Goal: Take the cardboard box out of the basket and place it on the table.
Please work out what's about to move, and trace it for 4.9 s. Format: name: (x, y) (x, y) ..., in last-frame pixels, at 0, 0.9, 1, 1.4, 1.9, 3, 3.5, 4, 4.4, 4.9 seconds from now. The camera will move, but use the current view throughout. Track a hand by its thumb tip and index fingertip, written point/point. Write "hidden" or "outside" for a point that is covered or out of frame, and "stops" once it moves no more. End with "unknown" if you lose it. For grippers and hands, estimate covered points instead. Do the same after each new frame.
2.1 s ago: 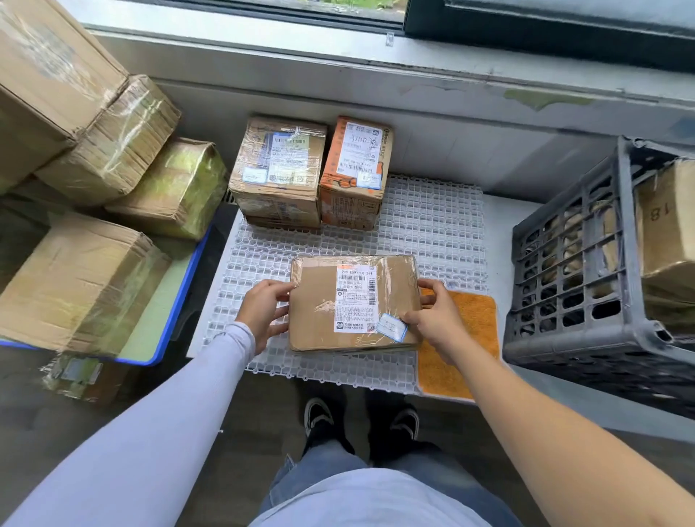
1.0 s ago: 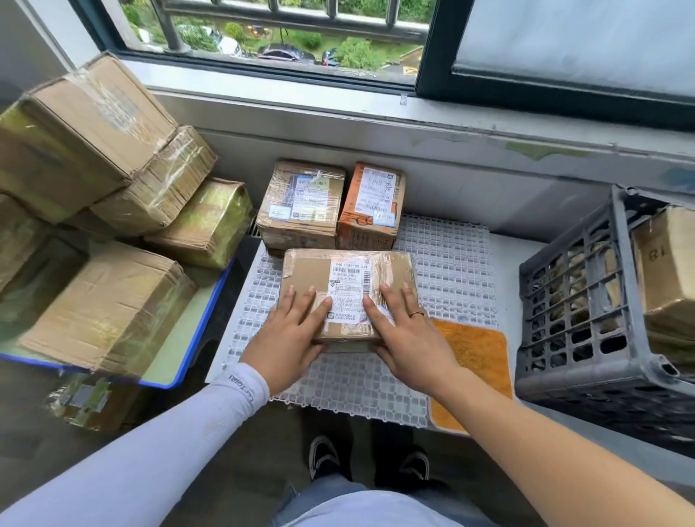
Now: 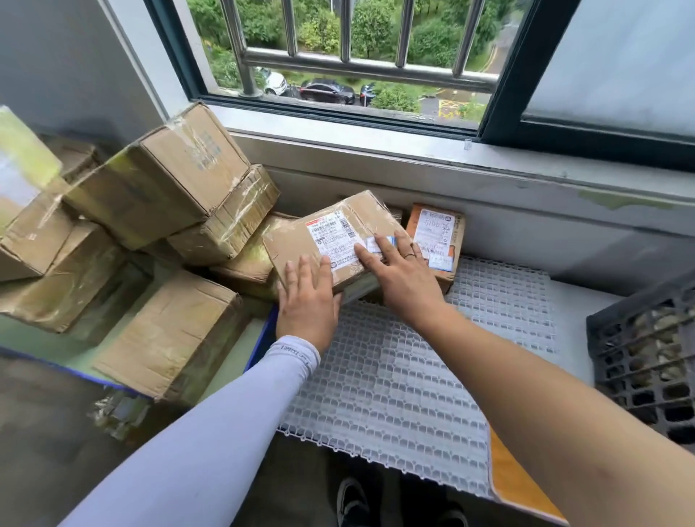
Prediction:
large taped cardboard box with shipping label: (335, 244) (342, 232) (345, 230) (347, 230) (360, 225) (354, 225) stops
left hand: (339, 291)/(321, 252) (353, 291)/(346, 254) (346, 292)/(345, 253) (341, 281)/(349, 243) (356, 267)/(365, 234) outside outside outside outside outside
right hand: (389, 274)/(359, 237) (360, 285)/(355, 231) (354, 296)/(355, 234) (353, 291)/(361, 234) (377, 276)/(379, 225) outside outside outside outside outside

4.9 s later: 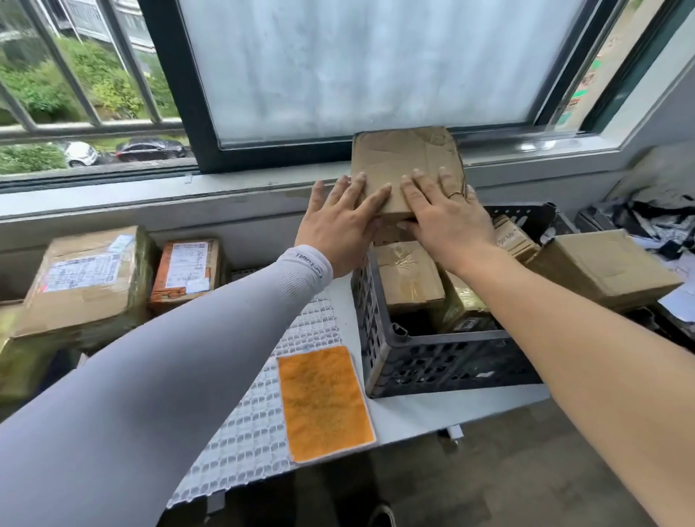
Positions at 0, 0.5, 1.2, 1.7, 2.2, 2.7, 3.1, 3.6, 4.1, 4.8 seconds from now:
flat square cardboard box with label: (407, 174) (246, 248) (200, 392) (203, 392) (208, 391) (209, 392) (208, 391) (201, 365) (207, 377) (206, 389)
left hand: (380, 218)/(384, 186) (220, 296)/(227, 263) (173, 452)/(186, 418) (193, 394)/(183, 363) (192, 392)/(180, 359) (146, 356)/(169, 370) (132, 346)/(177, 370) (131, 338)/(151, 361) (137, 349)/(169, 370) (148, 382)/(170, 390)
right hand: (401, 218)/(407, 176) (254, 299)/(256, 257) (210, 448)/(210, 402) (224, 399)/(242, 359) (224, 396)/(240, 346) (228, 394)/(242, 342) (251, 333)/(241, 353) (232, 322)/(248, 334) (246, 325)/(244, 341) (256, 403)/(248, 376)

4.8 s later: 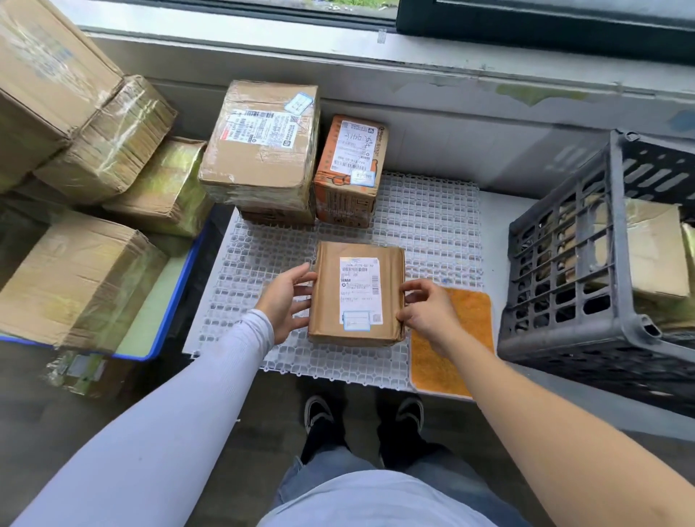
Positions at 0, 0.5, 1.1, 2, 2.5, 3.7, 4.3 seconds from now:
flat square cardboard box with label: (357, 292) (357, 290) (311, 278) (264, 249) stops
small square cardboard box with tape strip: (647, 249) (647, 249) (647, 249) (647, 249) (647, 249) (647, 249) (643, 232)
left hand: (311, 267)/(324, 280) (346, 332)/(323, 273) (295, 327)/(284, 270) (248, 289)/(235, 239) (277, 292)/(265, 243) (691, 279)/(675, 208) (629, 269)/(628, 231)
right hand: (400, 323)/(399, 294) (359, 337)/(386, 276) (324, 328)/(327, 276) (270, 294)/(276, 247) (283, 287)/(292, 238) (677, 269)/outside (637, 285)/(653, 228)

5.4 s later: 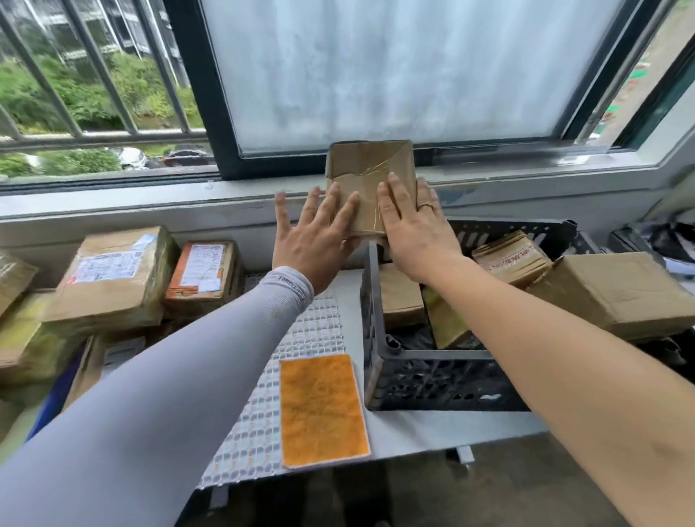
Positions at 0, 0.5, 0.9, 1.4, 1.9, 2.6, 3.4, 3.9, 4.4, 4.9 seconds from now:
small square cardboard box with tape strip: (370, 187) (228, 314) (216, 391) (217, 399) (224, 392) (225, 362) (218, 384) (223, 402) (223, 393) (234, 366)
left hand: (362, 234)/(354, 192) (221, 362)/(214, 327) (204, 437)/(199, 398) (213, 424)/(209, 383) (226, 420)/(218, 371) (218, 380)/(198, 328) (204, 433)/(194, 399) (214, 453)/(207, 411) (210, 433)/(208, 395) (222, 406)/(216, 368)
right hand: (391, 229)/(385, 179) (246, 349)/(240, 308) (239, 426)/(225, 383) (224, 425)/(236, 382) (235, 412)/(243, 360) (250, 365)/(248, 344) (244, 429)/(229, 393) (251, 448)/(233, 402) (249, 434)/(254, 375) (255, 404)/(259, 351)

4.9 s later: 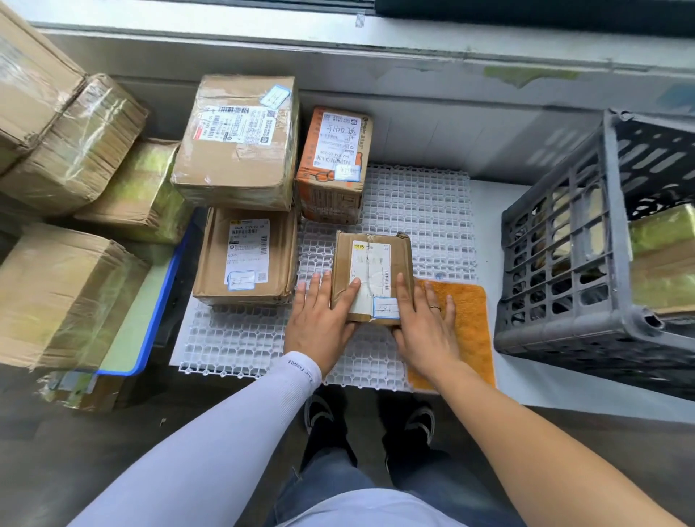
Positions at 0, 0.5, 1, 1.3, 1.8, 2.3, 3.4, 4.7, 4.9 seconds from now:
small square cardboard box with tape strip: (372, 277) (363, 159) (337, 135) stops
left hand: (359, 318)/(354, 275) (349, 202)/(342, 151) (326, 158)/(330, 130) (326, 161)/(330, 126) (405, 161)/(400, 125) outside/(677, 163) outside outside outside
right hand: (390, 322)/(407, 269) (384, 210)/(401, 153) (357, 181)/(369, 132) (358, 177)/(368, 128) (407, 161)/(418, 100) outside outside outside outside

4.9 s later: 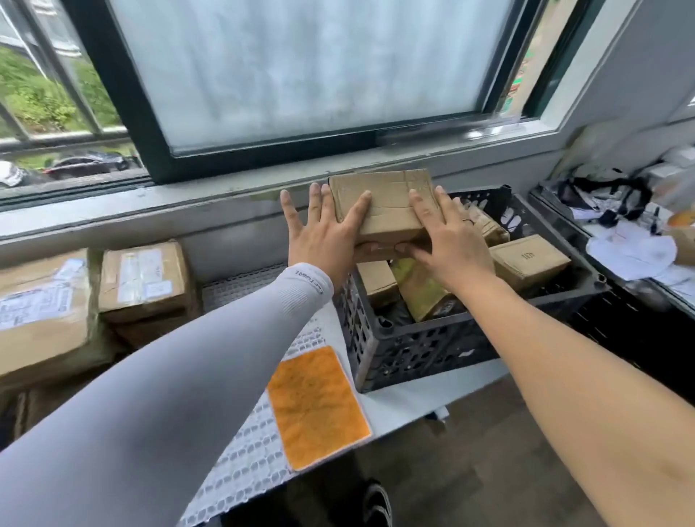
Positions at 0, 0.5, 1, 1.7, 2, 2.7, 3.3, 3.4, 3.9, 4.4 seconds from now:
small rectangular cardboard box: (386, 209) (191, 304) (193, 406) (202, 406) (204, 402) (199, 373) (197, 377) (198, 380) (203, 385) (197, 393)
left hand: (374, 234)/(366, 184) (201, 332)/(174, 283) (203, 441)/(175, 398) (214, 426)/(175, 394) (203, 413)/(174, 389) (199, 427)/(173, 388) (194, 381)/(170, 348) (195, 387)/(172, 356) (210, 421)/(208, 376) (206, 429)/(207, 382)
right hand: (403, 246)/(417, 188) (246, 330)/(242, 276) (236, 420)/(226, 374) (221, 395)/(225, 351) (225, 399)/(225, 350) (233, 397)/(227, 362) (212, 390)/(204, 339) (212, 394)/(207, 351) (253, 405)/(237, 391) (226, 417)/(208, 355)

